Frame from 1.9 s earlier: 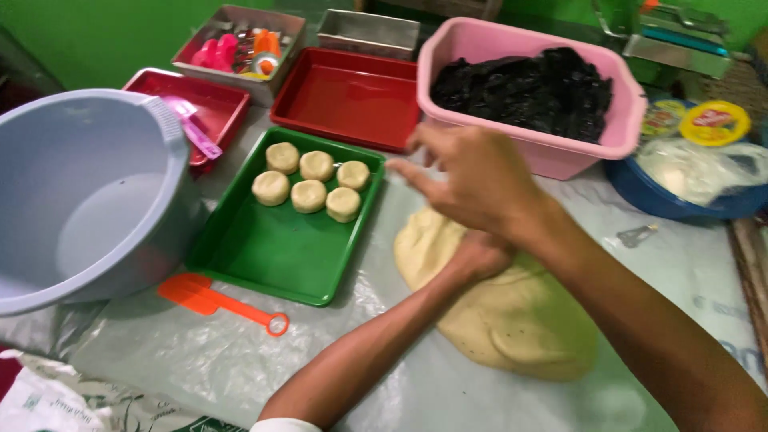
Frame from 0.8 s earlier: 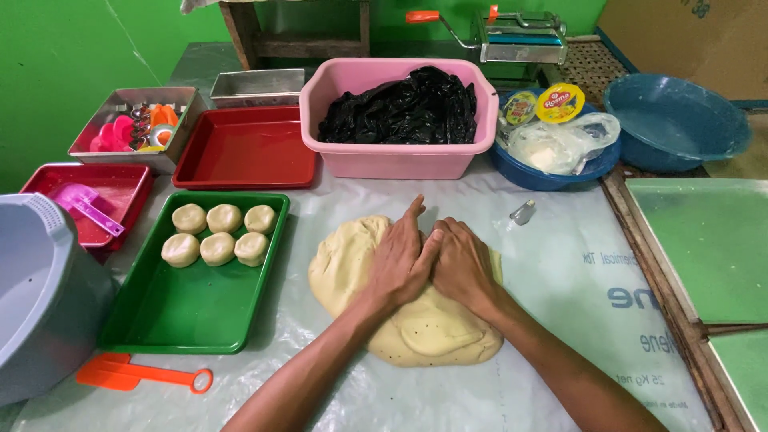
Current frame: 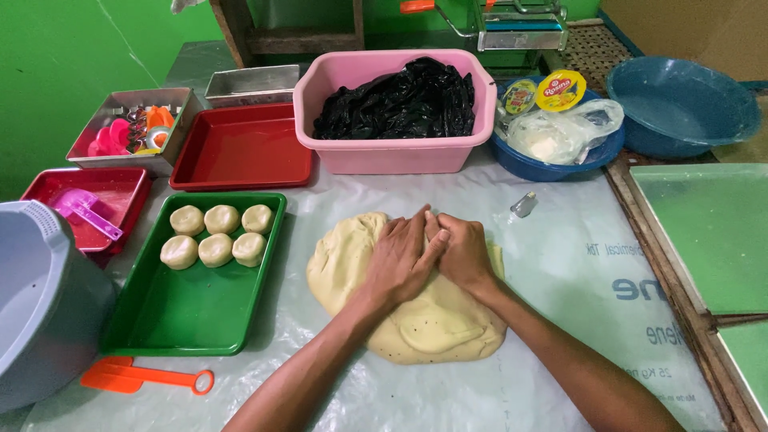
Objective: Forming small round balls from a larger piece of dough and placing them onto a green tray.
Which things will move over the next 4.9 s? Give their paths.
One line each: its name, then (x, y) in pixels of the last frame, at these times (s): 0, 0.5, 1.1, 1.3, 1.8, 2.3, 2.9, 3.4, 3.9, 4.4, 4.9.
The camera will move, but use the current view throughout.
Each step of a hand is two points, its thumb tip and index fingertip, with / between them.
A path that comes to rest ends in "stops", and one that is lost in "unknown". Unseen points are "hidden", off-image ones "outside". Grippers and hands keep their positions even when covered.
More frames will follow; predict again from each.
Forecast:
small dough ball: hidden (456, 226) (489, 206) (414, 210) (403, 227) (410, 231) (410, 232) (409, 233) (408, 232) (409, 231) (412, 238)
left hand: (442, 235)/(426, 206) (441, 233)/(431, 207) (430, 220)/(421, 196) (388, 199)/(405, 181) (423, 219)/(431, 202) (437, 224)/(443, 220) (438, 225)/(443, 223) (434, 222)/(441, 222) (429, 218)/(437, 218) (423, 214)/(431, 212) (429, 227)/(437, 206)
right hand: (427, 220)/(439, 236) (445, 202)/(442, 231) (521, 164)/(501, 188) (451, 206)/(421, 194) (437, 236)/(432, 221) (487, 271)/(467, 241) (476, 264)/(482, 247) (475, 234)/(477, 226) (468, 213)/(467, 207) (431, 238)/(409, 215) (435, 220)/(434, 185)

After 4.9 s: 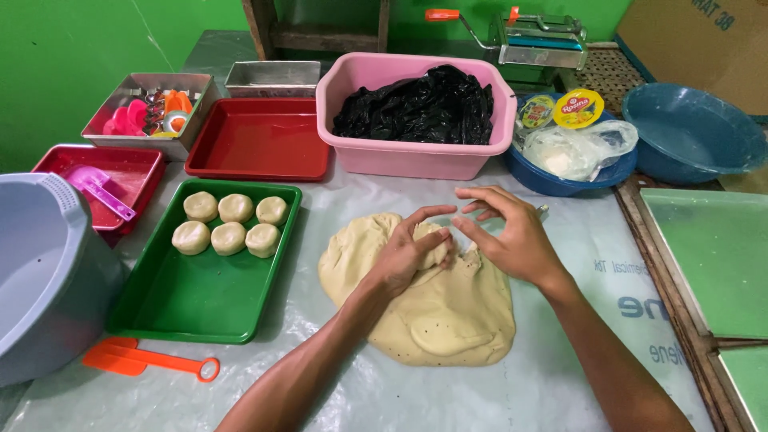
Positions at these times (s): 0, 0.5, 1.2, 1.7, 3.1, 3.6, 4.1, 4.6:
small dough ball: (430, 241) (423, 244) (509, 223) (412, 267) (433, 260) (435, 258) (416, 256) (416, 253)
left hand: (448, 232)/(457, 212) (427, 216)/(441, 220) (409, 203)/(425, 203) (389, 216)/(416, 195) (448, 263)/(431, 214) (448, 256)/(440, 247) (423, 232)/(433, 254) (421, 230)/(432, 251)
right hand: (456, 225)/(458, 190) (458, 219)/(452, 195) (476, 205)/(477, 218) (395, 279)/(401, 254) (431, 263)/(429, 241) (441, 250)/(438, 240) (494, 214)/(491, 200) (471, 266)/(467, 259)

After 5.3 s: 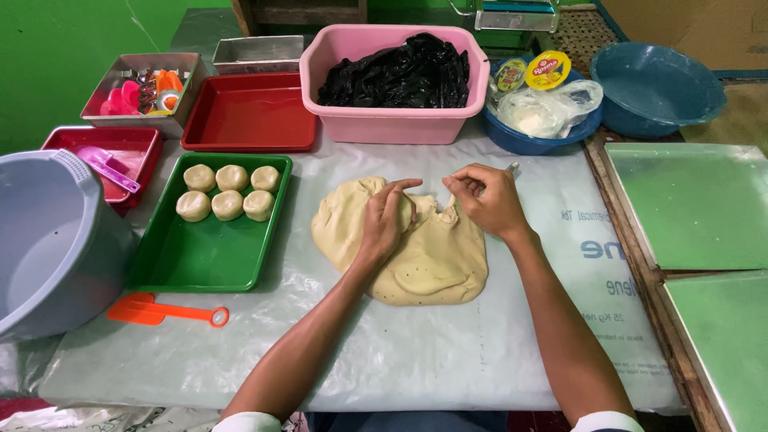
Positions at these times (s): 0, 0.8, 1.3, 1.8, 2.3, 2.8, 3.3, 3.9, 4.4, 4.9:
small dough ball: (404, 209) (398, 221) (393, 230) (395, 219) (445, 230) (449, 228) (406, 223) (411, 218) (407, 194) (413, 197)
left hand: (396, 187)/(419, 182) (354, 173)/(425, 175) (354, 180)/(404, 160) (336, 176)/(362, 131) (430, 274)/(425, 179) (456, 272)/(429, 175) (405, 222)/(377, 154) (406, 199)/(374, 143) (432, 200)/(424, 190) (417, 191)/(417, 193)
right hand: (445, 183)/(451, 185) (388, 215)/(390, 183) (368, 245)/(378, 218) (412, 212)/(408, 169) (479, 181)/(460, 130) (493, 184)/(462, 122) (442, 208)/(408, 161) (449, 204)/(410, 169) (468, 190)/(448, 149) (411, 221)/(412, 177)

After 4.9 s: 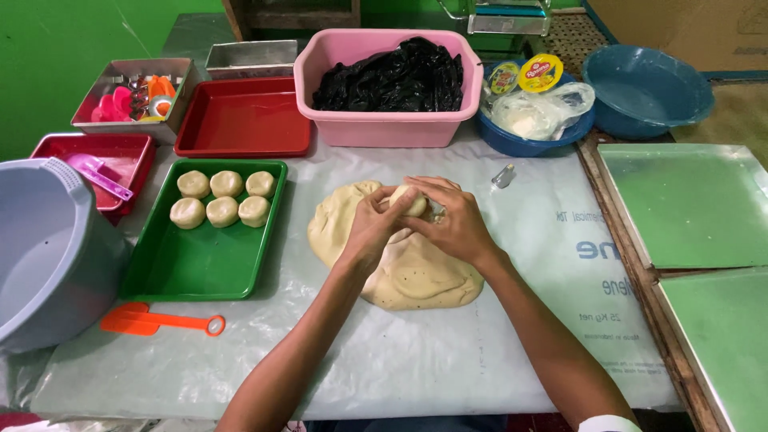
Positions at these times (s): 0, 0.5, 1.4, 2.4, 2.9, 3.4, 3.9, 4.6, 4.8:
small dough ball: (408, 200) (410, 205) (415, 216) (404, 213) stops
left hand: (412, 194)/(412, 196) (431, 216)/(393, 176) (433, 223)/(389, 176) (409, 199)/(385, 173) (422, 220)/(408, 186) (416, 227)/(399, 179) (420, 226)/(400, 182) stops
right hand: (406, 224)/(407, 180) (409, 220)/(405, 181) (403, 235)/(398, 200) (395, 235)/(391, 190) (405, 230)/(395, 192) (404, 236)/(386, 201) (411, 233)/(392, 200) stops

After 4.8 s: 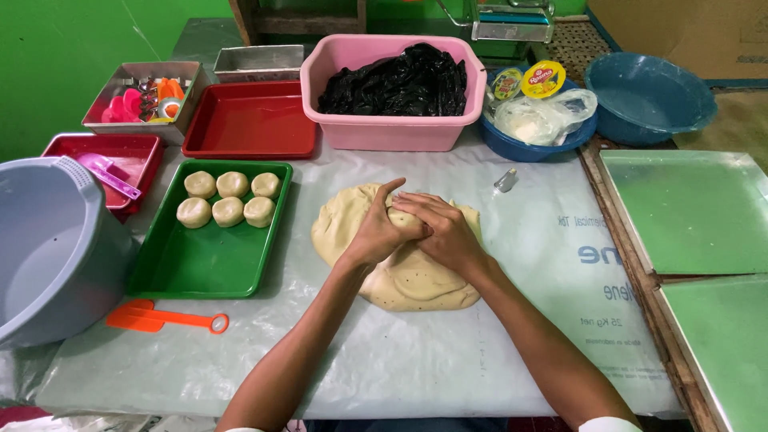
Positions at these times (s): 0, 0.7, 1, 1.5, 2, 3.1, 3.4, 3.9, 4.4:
small dough ball: (406, 218) (408, 214) (412, 213) (424, 218) (426, 218) (424, 220) (417, 218) (430, 220) (419, 217)
left hand: (426, 233)/(402, 181) (406, 204)/(388, 174) (404, 195)/(386, 174) (433, 226)/(398, 182) (436, 227)/(404, 185) (437, 228)/(406, 190) (426, 224)/(393, 173) (429, 213)/(395, 190) (426, 220)/(391, 186)
right hand: (409, 231)/(396, 203) (391, 240)/(405, 176) (394, 231)/(405, 193) (402, 231)/(408, 207) (405, 226)/(409, 210) (410, 230)/(410, 214) (406, 235)/(401, 187) (403, 224)/(415, 209) (396, 228)/(405, 204)

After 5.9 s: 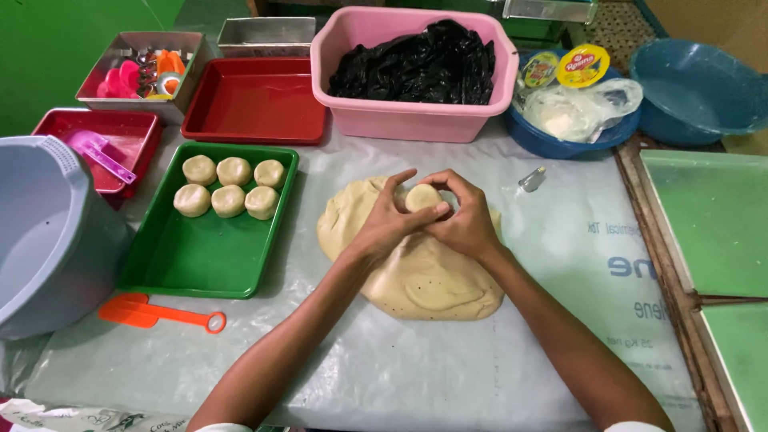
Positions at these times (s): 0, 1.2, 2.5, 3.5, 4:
small dough ball: (422, 200) (425, 215) (434, 209) (435, 212) (441, 152)
left hand: (440, 213)/(407, 174) (439, 217)/(415, 169) (444, 220)/(411, 170) (432, 211)/(408, 171) (402, 183)/(422, 181)
right hand: (413, 216)/(422, 182) (402, 230)/(410, 193) (410, 221)/(419, 199) (424, 236)/(418, 200) (439, 165)/(425, 139)

